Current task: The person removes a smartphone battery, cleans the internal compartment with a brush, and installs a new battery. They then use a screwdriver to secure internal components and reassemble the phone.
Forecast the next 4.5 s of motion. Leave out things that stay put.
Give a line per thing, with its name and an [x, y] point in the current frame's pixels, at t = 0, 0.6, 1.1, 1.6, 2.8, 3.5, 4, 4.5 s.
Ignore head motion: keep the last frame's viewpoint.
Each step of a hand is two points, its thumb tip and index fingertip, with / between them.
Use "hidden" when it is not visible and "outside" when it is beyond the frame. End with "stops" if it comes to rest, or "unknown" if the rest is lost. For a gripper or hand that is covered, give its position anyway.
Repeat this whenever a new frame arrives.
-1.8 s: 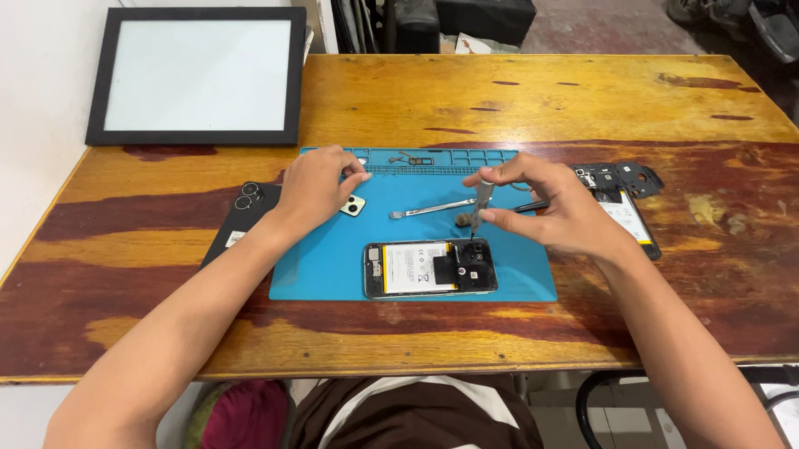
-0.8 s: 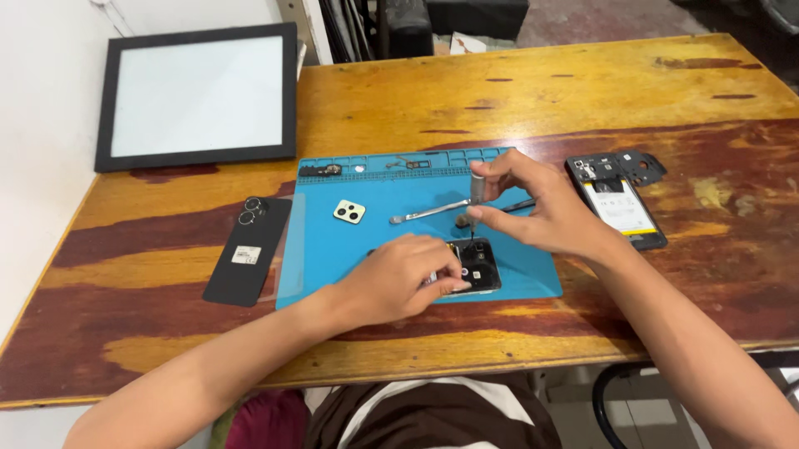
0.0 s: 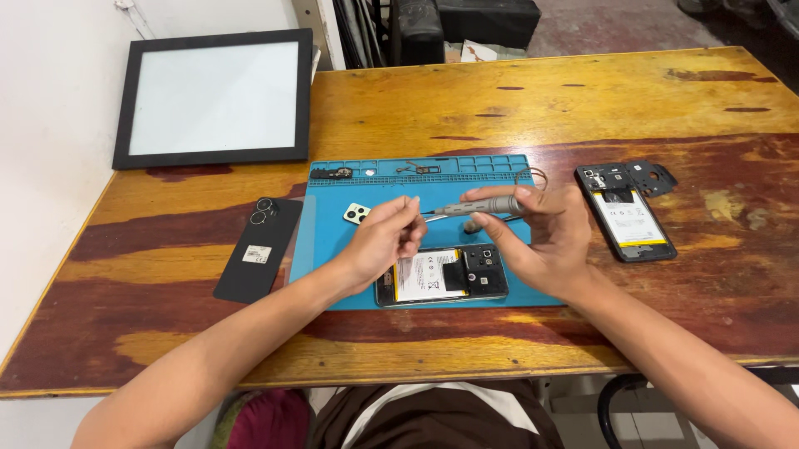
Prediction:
gray precision screwdriver: [481, 206] [481, 207] [485, 199] [480, 206] [473, 214] [468, 227] [469, 226] [472, 216]
left hand: [415, 198]/[414, 225] [417, 201]/[419, 229] [407, 193]/[433, 223] [447, 314]/[447, 248] stops
right hand: [482, 220]/[520, 198] [480, 220]/[520, 201] [490, 207]/[530, 183] [477, 207]/[476, 169] [469, 217]/[466, 183] [465, 228]/[459, 200] [463, 232]/[459, 205] [469, 218]/[468, 184]

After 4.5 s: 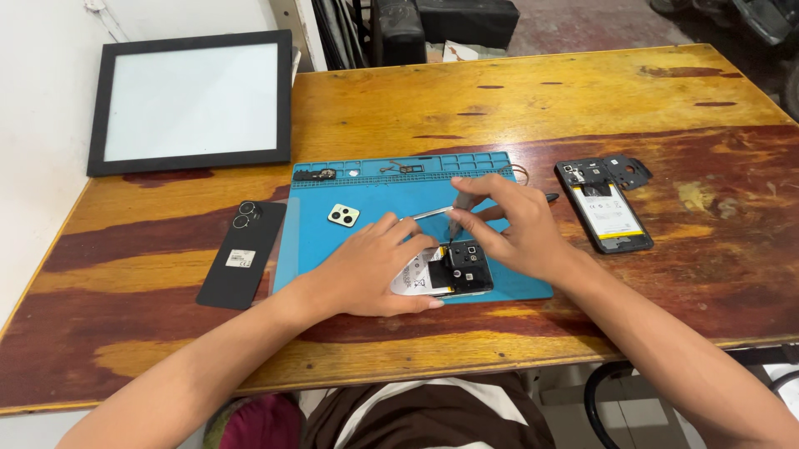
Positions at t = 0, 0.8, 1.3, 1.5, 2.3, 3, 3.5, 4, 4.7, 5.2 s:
gray precision screwdriver: [458, 213] [457, 209] [455, 212] [450, 216] [451, 214] [453, 212] [465, 197] [462, 201] [461, 202] [499, 175]
left hand: [434, 311]/[433, 248] [435, 310]/[432, 249] [434, 309]/[431, 248] [429, 299]/[428, 244] [364, 193]/[362, 186] [382, 176]/[375, 183] [410, 204]/[411, 227] [413, 210]/[413, 230] [413, 212]/[414, 232] [444, 310]/[447, 242]
right hand: [456, 215]/[454, 181] [455, 223]/[450, 181] [457, 228]/[445, 179] [460, 235]/[438, 187] [454, 240]/[435, 183] [457, 224]/[440, 181] [462, 212]/[481, 167] [462, 214]/[485, 182] [461, 215]/[483, 183] [494, 181]/[519, 138]

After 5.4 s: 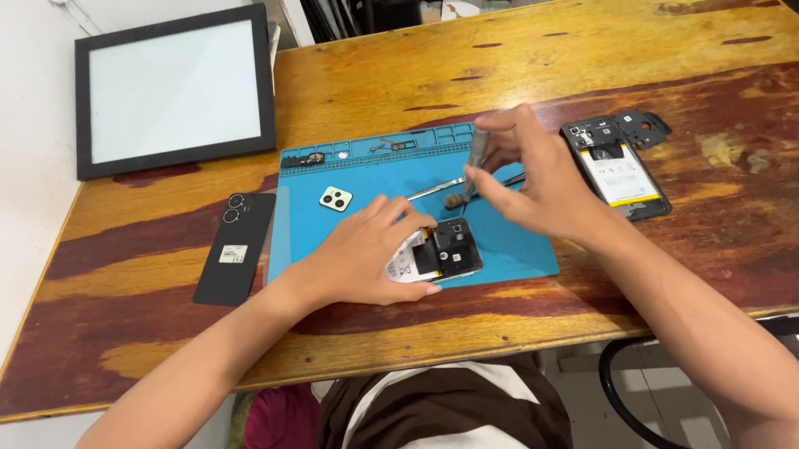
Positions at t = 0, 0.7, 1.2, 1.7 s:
gray precision screwdriver: [473, 166] [465, 176] [458, 182] [458, 181]
left hand: [432, 294]/[432, 225] [427, 295]/[428, 227] [427, 295]/[426, 227] [400, 218]/[397, 193]
right hand: [471, 172]/[483, 126] [463, 186]/[469, 140] [457, 195]/[470, 169] [456, 195]/[477, 167]

